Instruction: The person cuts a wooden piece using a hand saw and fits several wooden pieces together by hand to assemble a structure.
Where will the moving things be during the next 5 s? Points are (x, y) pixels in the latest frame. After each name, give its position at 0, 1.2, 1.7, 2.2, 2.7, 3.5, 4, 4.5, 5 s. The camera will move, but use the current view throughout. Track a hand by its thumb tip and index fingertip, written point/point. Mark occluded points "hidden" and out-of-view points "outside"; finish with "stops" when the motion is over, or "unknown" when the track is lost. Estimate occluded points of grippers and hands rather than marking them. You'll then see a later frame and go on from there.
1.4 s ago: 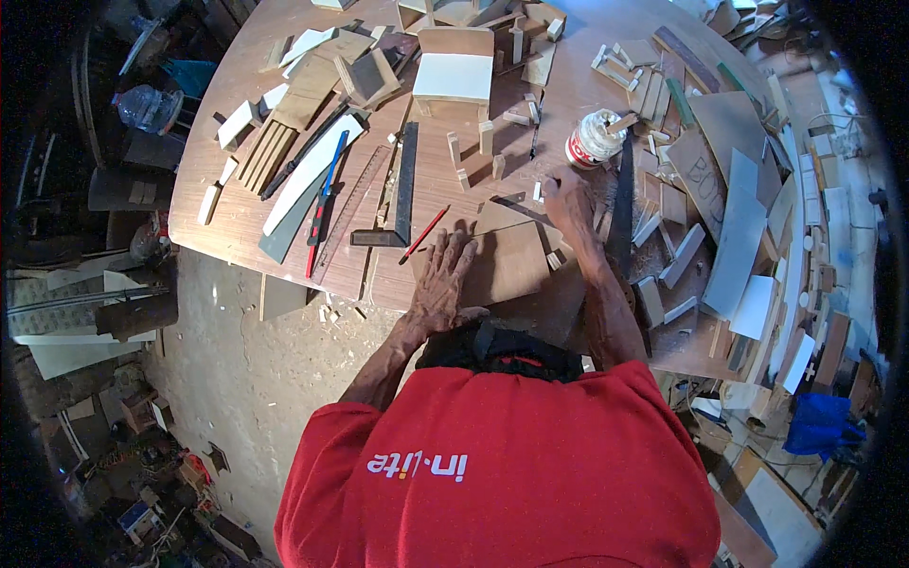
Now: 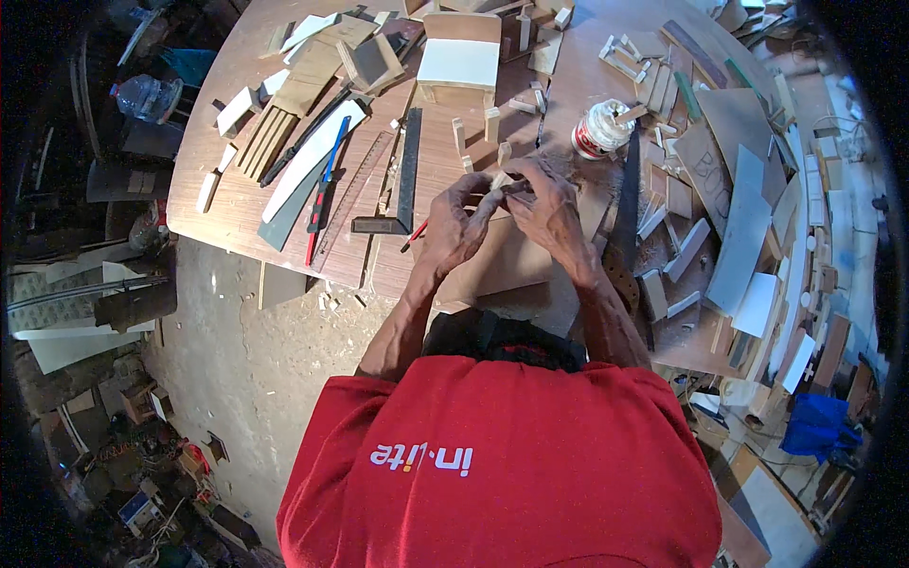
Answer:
small wooden block: (501, 182) (491, 114) (492, 114) (498, 137) (556, 192) (556, 192) (556, 192) hidden hidden
narrow wooden strip with white face: (652, 223) (652, 223) (652, 223) (652, 223) (652, 223) (642, 208) (593, 231) (542, 202) (521, 200)
left hand: (498, 195)/(488, 182) (473, 132)/(454, 92) (475, 133)/(455, 90) (497, 152)/(485, 100) (479, 284)/(477, 226) (464, 289)/(482, 225) (561, 229)/(553, 197) (523, 206)/(525, 193) (495, 215)/(499, 193)
right hand: (508, 198)/(514, 170) (499, 125)/(491, 104) (506, 125)/(492, 106) (520, 148)/(514, 126) (536, 233)/(539, 224) (638, 225)/(646, 226) (607, 248)/(609, 227) (568, 219)/(574, 189) (543, 206)/(548, 182)

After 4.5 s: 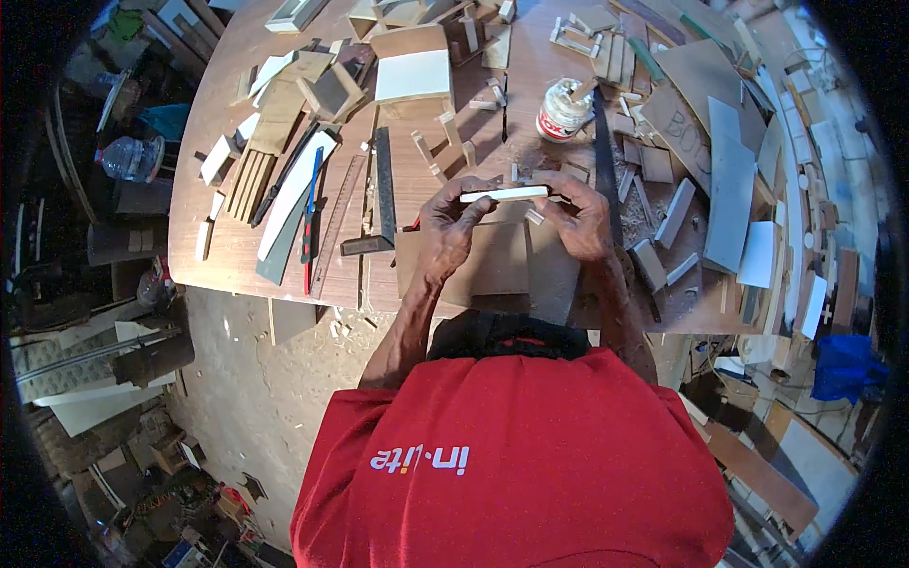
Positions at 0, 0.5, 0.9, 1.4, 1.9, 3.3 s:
narrow wooden strip with white face: (504, 193) (483, 196) (452, 189) (422, 178) (439, 173) (426, 124)
left hand: (491, 201)/(490, 189) (467, 216)/(466, 193) (447, 207)/(442, 189) (448, 190)/(450, 182) (441, 194)/(437, 183) (422, 155)/(409, 131)
right hand: (539, 204)/(539, 175) (511, 198)/(512, 173) (490, 187)/(486, 177) (471, 208)/(466, 202) (454, 167)/(454, 156) (444, 132)/(445, 109)

